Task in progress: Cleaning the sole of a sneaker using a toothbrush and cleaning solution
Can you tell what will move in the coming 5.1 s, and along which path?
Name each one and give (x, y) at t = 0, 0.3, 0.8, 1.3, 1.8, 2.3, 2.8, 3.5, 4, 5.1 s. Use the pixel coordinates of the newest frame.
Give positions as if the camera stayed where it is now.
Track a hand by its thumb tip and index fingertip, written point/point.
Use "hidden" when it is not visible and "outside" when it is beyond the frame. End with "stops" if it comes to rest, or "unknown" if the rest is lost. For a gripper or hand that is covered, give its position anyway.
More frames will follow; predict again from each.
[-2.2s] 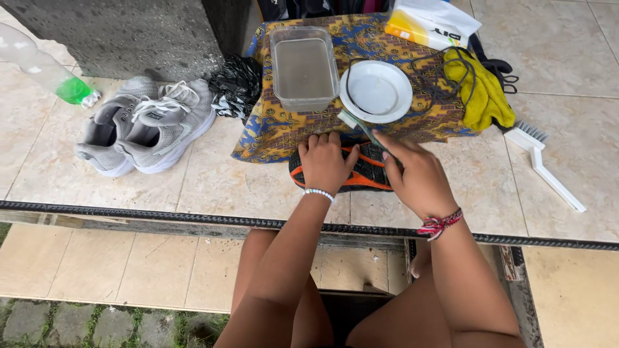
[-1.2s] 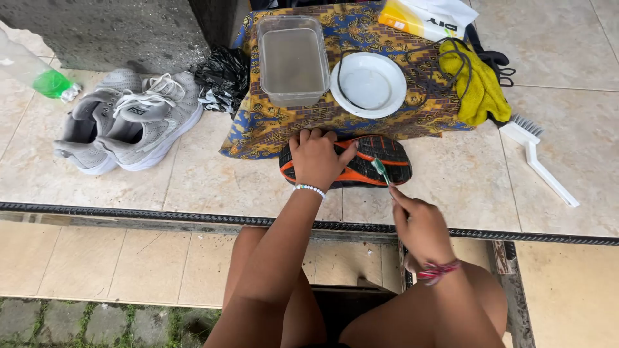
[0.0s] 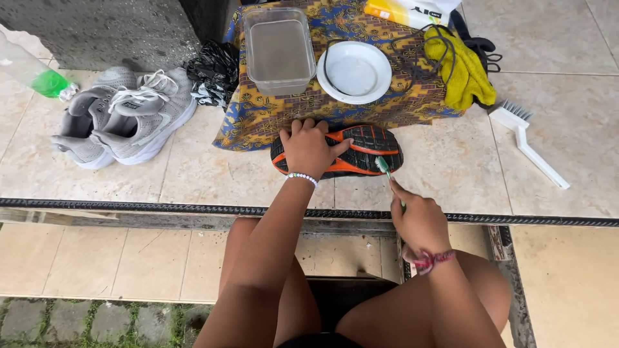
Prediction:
green toothbrush: (390, 177) (382, 169) (372, 161) (394, 153) (352, 171) (377, 153) (372, 162) (396, 156) (372, 160) (392, 158)
right hand: (399, 199)/(389, 182) (386, 191)/(377, 171) (377, 186)/(372, 160) (393, 176)/(390, 154) (357, 198)/(347, 165) (380, 177)/(380, 145) (373, 191)/(372, 155) (393, 181)/(398, 148) (370, 188)/(372, 156) (391, 186)/(389, 155)

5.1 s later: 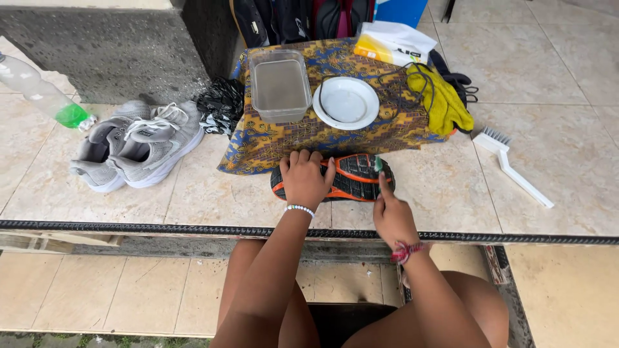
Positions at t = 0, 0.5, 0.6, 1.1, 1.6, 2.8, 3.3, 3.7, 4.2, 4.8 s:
green toothbrush: (381, 176) (364, 164) (364, 165) (389, 168) (383, 178) (382, 193) (397, 193) (374, 189) (404, 193) (358, 185)
left hand: (331, 159)/(318, 162) (342, 166)/(317, 163) (342, 165)/(318, 163) (342, 167)/(316, 163) (341, 170)/(317, 166) (348, 175)/(318, 161) (346, 173)/(320, 159) (345, 175)/(321, 166) (343, 173)/(320, 167) (330, 158)/(318, 162)
right hand: (381, 201)/(378, 173) (367, 188)/(362, 162) (367, 188)/(362, 164) (390, 188)/(385, 166) (386, 198)/(382, 175) (390, 210)/(382, 195) (413, 202)/(405, 195) (379, 190)/(384, 187) (412, 195)/(423, 193) (365, 193)/(363, 181)

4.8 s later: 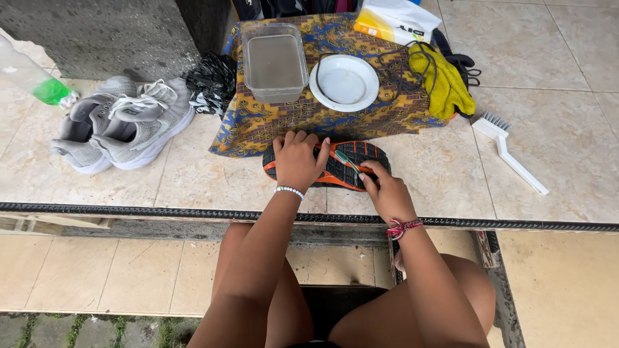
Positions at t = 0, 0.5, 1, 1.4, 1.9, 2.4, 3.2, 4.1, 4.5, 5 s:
green toothbrush: (356, 169) (368, 164) (383, 155) (375, 160) (381, 161) (390, 163) (376, 160) (365, 160) (371, 166) (354, 160)
left hand: (327, 141)/(314, 145) (320, 142)/(313, 147) (318, 138)/(313, 145) (318, 134)/(310, 139) (317, 131)/(309, 136) (317, 132)/(311, 138) (320, 134)/(312, 143) (324, 138)/(312, 146) stops
right hand: (362, 177)/(361, 165) (378, 186)/(367, 159) (386, 177)/(380, 150) (381, 184)/(374, 159) (386, 182)/(380, 156) (390, 182)/(387, 161) (380, 180)/(376, 154) (367, 188)/(363, 161) (378, 184)/(374, 161) (362, 180)/(352, 155)

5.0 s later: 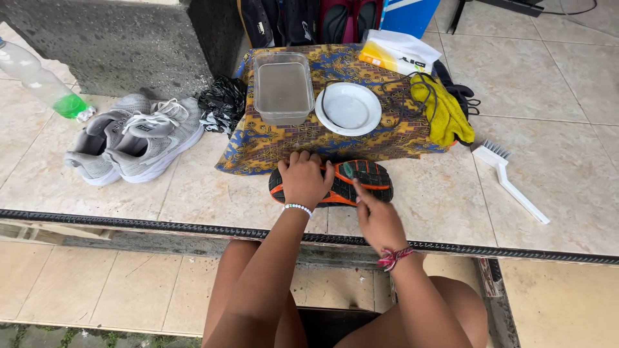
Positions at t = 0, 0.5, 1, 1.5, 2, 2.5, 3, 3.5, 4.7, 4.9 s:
green toothbrush: (355, 184) (349, 191) (361, 179) (384, 171) (378, 176) (360, 194) (359, 190) (382, 184) (379, 177) (362, 186)
right hand: (362, 203)/(353, 179) (356, 212)/(349, 190) (368, 199)/(362, 176) (386, 190)/(381, 170) (378, 202)/(379, 174) (363, 224)/(361, 193) (362, 215)/(358, 186) (378, 208)/(384, 183) (377, 199)/(382, 175) (358, 214)/(359, 178)

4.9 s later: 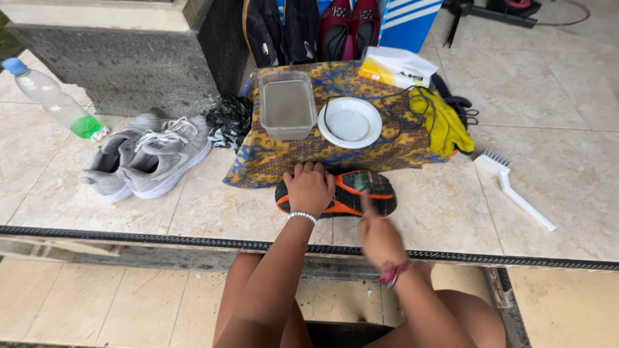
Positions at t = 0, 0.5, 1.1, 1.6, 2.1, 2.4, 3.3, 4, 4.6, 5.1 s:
green toothbrush: (365, 195) (361, 205) (389, 188) (390, 188) (375, 193) (390, 186) (379, 193) (383, 191) (396, 188) (394, 187)
right hand: (362, 223)/(361, 188) (363, 232)/(362, 202) (390, 209)/(389, 188) (386, 213)/(387, 185) (373, 217)/(374, 191) (386, 210)/(385, 186) (378, 216)/(379, 192) (386, 213)/(384, 189) (400, 207)/(394, 189) (397, 204)/(392, 187)

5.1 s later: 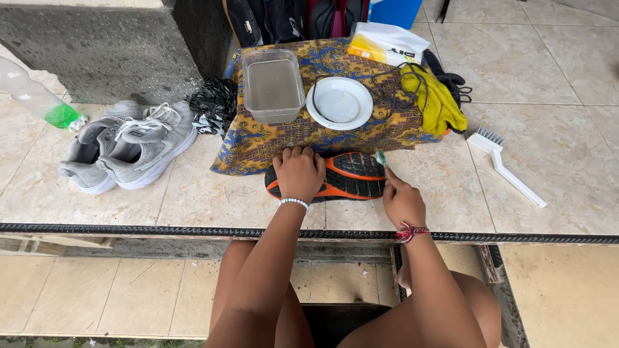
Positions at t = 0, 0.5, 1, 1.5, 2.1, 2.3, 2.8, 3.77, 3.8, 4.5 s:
green toothbrush: (386, 168) (372, 186) (366, 187) (375, 196) (359, 192) (342, 183) (341, 176) (351, 184) (345, 182) (343, 181)
left hand: (315, 156)/(309, 160) (316, 154)/(309, 158) (316, 155)/(309, 160) (315, 154)/(309, 160) (317, 149)/(310, 159) (318, 146)/(312, 165) (320, 149)/(312, 166) (318, 148)/(312, 170) stops
right hand: (389, 186)/(384, 168) (386, 205)/(377, 190) (384, 204)/(364, 187) (389, 206)/(374, 194) (377, 204)/(362, 195) (355, 197)/(341, 186) (354, 185)/(339, 173) (365, 196)/(354, 184) (357, 195)/(345, 182) (358, 198)/(345, 184)

